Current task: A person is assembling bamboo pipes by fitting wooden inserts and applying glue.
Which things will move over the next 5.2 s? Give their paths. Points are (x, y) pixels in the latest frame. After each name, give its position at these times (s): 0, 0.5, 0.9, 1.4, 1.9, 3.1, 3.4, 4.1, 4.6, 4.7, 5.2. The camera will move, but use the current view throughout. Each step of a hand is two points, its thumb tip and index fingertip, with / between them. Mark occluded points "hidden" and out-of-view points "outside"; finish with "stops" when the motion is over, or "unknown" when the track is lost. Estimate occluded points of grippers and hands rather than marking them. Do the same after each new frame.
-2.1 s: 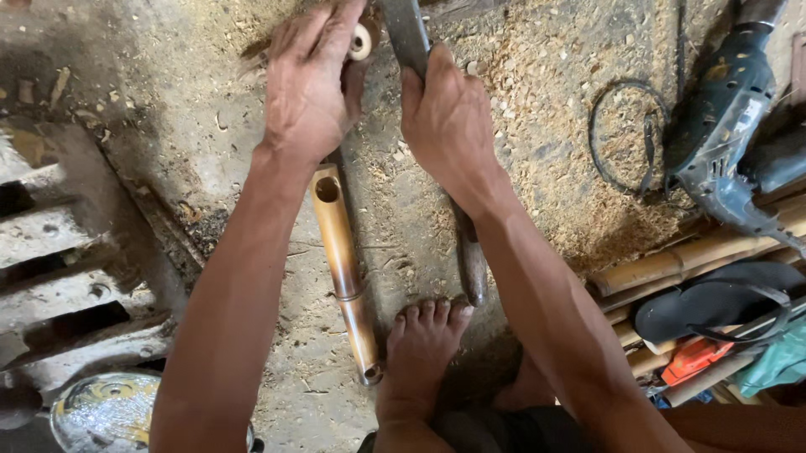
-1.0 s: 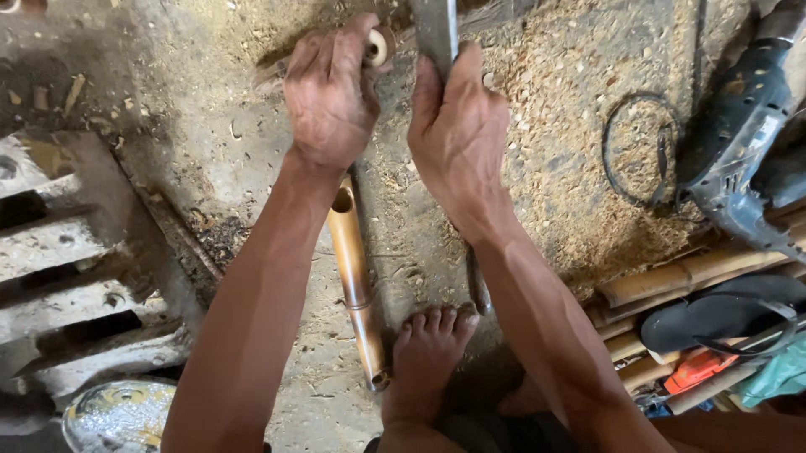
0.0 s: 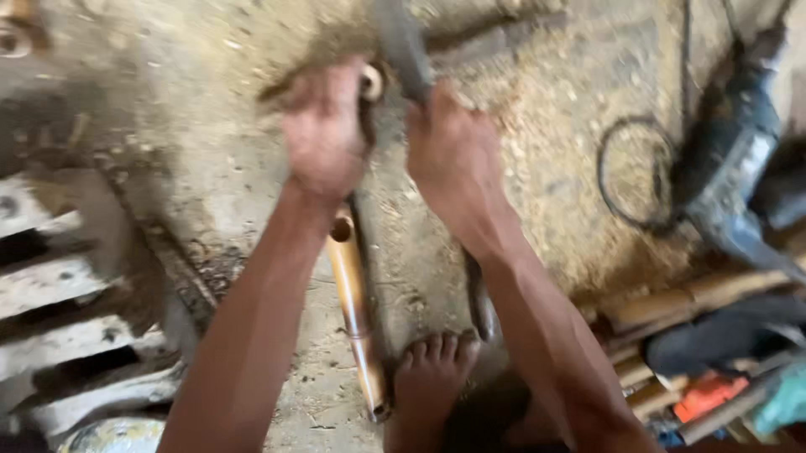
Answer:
short round wooden insert: (369, 83) (370, 75) (358, 77) (367, 73) (373, 101) (372, 74) (372, 79) (365, 85) (371, 79) (371, 75) (372, 84)
large broad-bladed knife: (408, 60) (402, 65) (423, 53) (426, 49) (430, 81) (420, 68) (429, 56) (422, 72) (433, 56) (405, 79) (407, 90)
left hand: (361, 79)/(357, 48) (365, 70)/(366, 42) (343, 77)/(343, 58) (378, 79)/(365, 51) (355, 68)/(364, 44) (363, 62)/(355, 35) (358, 69)/(366, 59) (371, 98)/(358, 44) (371, 94)/(362, 53) (364, 60)/(370, 45) (372, 65)/(370, 46)
right hand: (415, 100)/(417, 105) (408, 93)/(416, 101) (418, 82)/(427, 87) (426, 88)/(431, 85) (407, 83)/(420, 84) (414, 75)/(431, 35) (431, 78)/(442, 85) (418, 93)/(426, 100) (426, 80)/(430, 95) (403, 97)/(410, 104) (410, 113)/(415, 122)

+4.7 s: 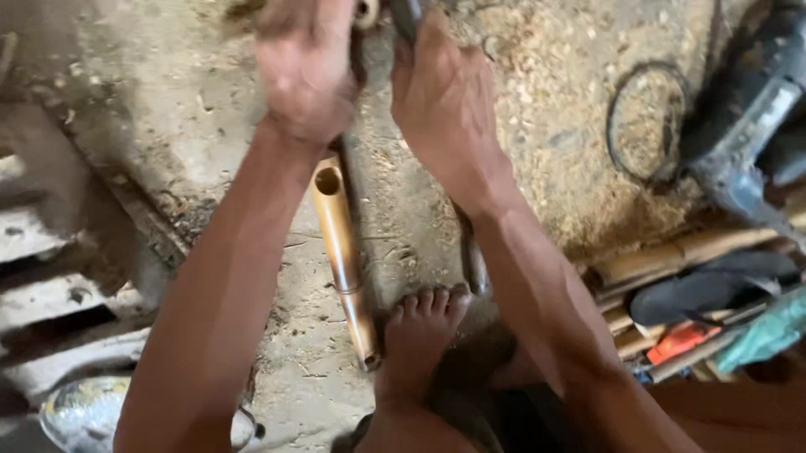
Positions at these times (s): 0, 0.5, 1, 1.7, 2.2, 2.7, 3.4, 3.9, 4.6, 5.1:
large broad-bladed knife: (405, 18) (406, 32) (422, 26) (424, 7) (430, 23) (420, 20) (433, 19) (415, 32) (448, 38) (446, 30)
left hand: outside outside (324, 3)/outside (371, 5)/outside (335, 5)/outside (349, 10)/outside (327, 15)/outside (345, 20)/outside (403, 27)/(363, 8) (404, 46)/outside
right hand: (402, 39)/(410, 48) (409, 61)/(415, 72) (416, 57)/(412, 60) (426, 52)/(428, 62) (432, 53)/(437, 67) (425, 49)/(427, 64) (428, 45)/(429, 44) (411, 61)/(404, 71) (441, 72)/(438, 103) (439, 67)/(438, 87)

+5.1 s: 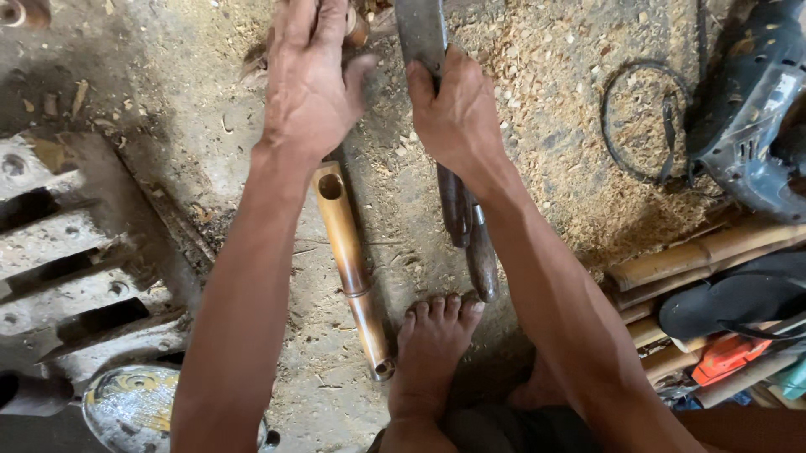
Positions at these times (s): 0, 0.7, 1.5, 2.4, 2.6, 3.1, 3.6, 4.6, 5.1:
short round wooden insert: (354, 25) (349, 21) (334, 12) (350, 33) (352, 31) (346, 24) (342, 23) (338, 24) (354, 27)
large broad-bladed knife: (422, 35) (422, 38) (421, 37) (422, 36) (423, 36) (395, 31) (412, 2) stops
left hand: (377, 47)/outside (358, 37)/(352, 26) outside (348, 43)/outside (362, 40)/(341, 6) (325, 37)/(339, 0) (309, 30)/(334, 15) (319, 16)/(335, 14) (330, 28)/(341, 34)
right hand: (419, 68)/(421, 87) (416, 65)/(420, 78) (418, 65)/(422, 83) (417, 64)/(421, 78) (419, 67)/(421, 76) (405, 67)/(416, 80) (401, 31)/(410, 44) (399, 28)/(397, 54) (394, 39)/(403, 51)

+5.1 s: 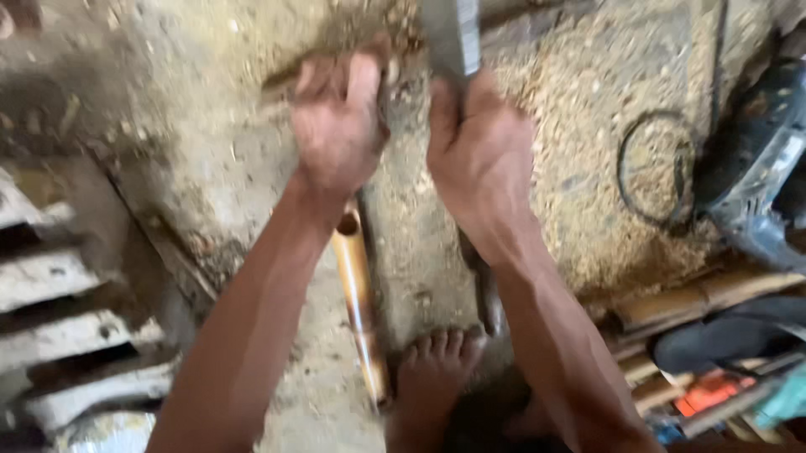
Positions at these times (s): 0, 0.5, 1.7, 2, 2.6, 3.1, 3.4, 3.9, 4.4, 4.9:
large broad-bladed knife: (452, 48) (440, 52) (451, 78) (443, 75) (420, 77) (421, 88) (439, 76) (424, 69) (416, 79) (429, 80)
left hand: (363, 68)/(375, 74) (368, 52)/(372, 75) (389, 80)/(376, 75) (335, 76)/(376, 60) unknown
right hand: (436, 89)/(440, 98) (426, 84)/(439, 112) (440, 86)/(443, 83) (436, 77)/(445, 94) (428, 93)/(431, 106) (423, 96)/(424, 93) (429, 92)/(438, 102) (428, 93)/(435, 99) (423, 97)/(437, 110) (434, 96)/(446, 116)

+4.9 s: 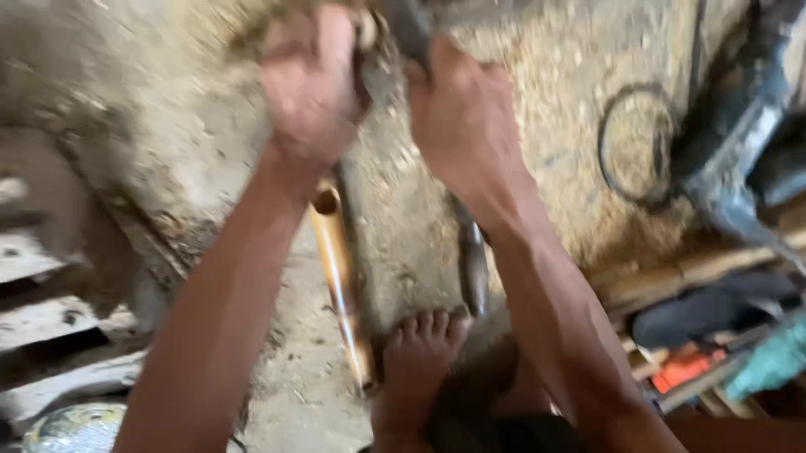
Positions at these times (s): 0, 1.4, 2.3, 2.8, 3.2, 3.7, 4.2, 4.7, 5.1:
short round wooden insert: (366, 29) (360, 35) (381, 94) (443, 211) (451, 228) (426, 238) (447, 253) (480, 279) (484, 288)
large broad-bladed knife: (405, 28) (402, 44) (569, 108) (560, 152) stops
bamboo pipe with a side hole: (341, 286) (341, 286) (341, 286) (341, 286) (341, 286) (346, 280) (403, 289) (422, 304) (430, 306)
left hand: (338, 18)/(339, 2) (350, 28)/(348, 37) (349, 108)/(393, 78) (414, 214)/(454, 196) (416, 230)/(443, 231) (375, 245)/(341, 233) (435, 263)/(396, 231) (475, 302)/(413, 237) (495, 320)/(431, 269)
right hand: (414, 55)/(427, 77) (401, 67)/(411, 69) (558, 134)/(577, 135) (463, 245)/(487, 192) (457, 250)/(454, 214) (434, 246)/(427, 217) (451, 272)/(465, 237) (489, 290)/(508, 259) (506, 298)/(513, 267)

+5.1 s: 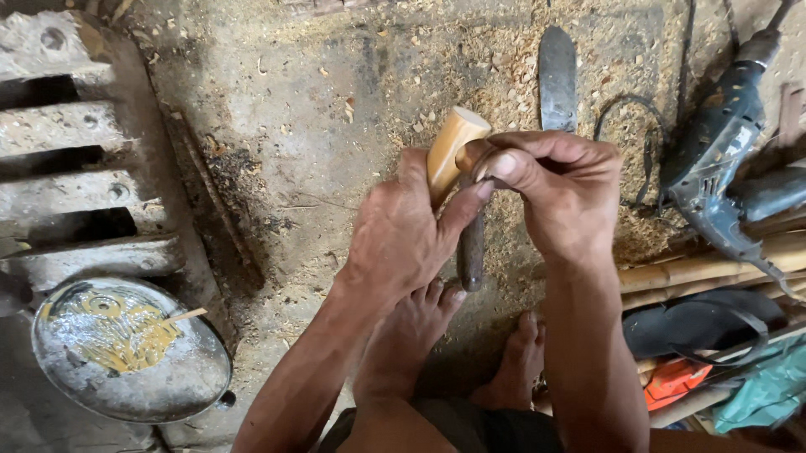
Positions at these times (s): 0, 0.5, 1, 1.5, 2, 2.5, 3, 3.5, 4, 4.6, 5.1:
short round wooden insert: (479, 159) (491, 161) (479, 132) (463, 133) (514, 191) (515, 181) (516, 176) (484, 145) (472, 146) (483, 169) (442, 121)
bamboo pipe with a side hole: (431, 208) (432, 233) (412, 248) (419, 219) (455, 214) (426, 227) (405, 233) (396, 217) (385, 215) (396, 228) (386, 246)
small wooden-handled knife: (471, 237) (471, 237) (471, 237) (471, 237) (471, 237) (471, 237) (471, 237) (471, 237) (517, 164) (548, 159) (508, 154)
left hand: (485, 189)/(436, 177) (493, 198)/(465, 169) (476, 189)/(471, 179) (467, 175)/(455, 151) (523, 221)/(462, 168) (522, 205)/(458, 189) (519, 201)/(451, 175) (491, 163)/(432, 160) (473, 160)/(423, 170) (484, 186)/(432, 179) (465, 171)/(439, 184)
right hand: (495, 166)/(503, 142) (500, 159)/(477, 117) (501, 107)/(470, 120) (484, 162)/(489, 116) (542, 196)/(499, 121) (534, 195)/(512, 123) (569, 155)/(524, 120) (519, 150)/(518, 165) (507, 145)/(505, 144) (524, 143)/(522, 147) (494, 148)/(494, 157)

